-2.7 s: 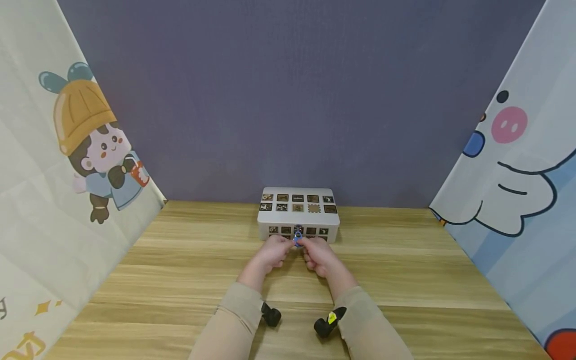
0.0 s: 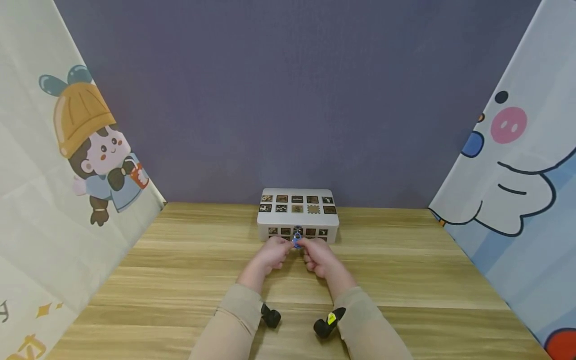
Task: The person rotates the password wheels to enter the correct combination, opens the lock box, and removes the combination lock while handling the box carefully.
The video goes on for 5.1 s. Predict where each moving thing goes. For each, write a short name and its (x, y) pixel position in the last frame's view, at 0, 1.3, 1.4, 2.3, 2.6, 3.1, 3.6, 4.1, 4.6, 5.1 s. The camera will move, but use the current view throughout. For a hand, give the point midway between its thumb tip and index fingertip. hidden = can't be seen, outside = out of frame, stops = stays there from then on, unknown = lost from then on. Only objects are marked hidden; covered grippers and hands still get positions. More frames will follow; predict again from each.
right hand: (300, 247) (298, 246) (298, 246) (305, 239) (310, 238) (311, 238) (304, 244) (301, 246) stops

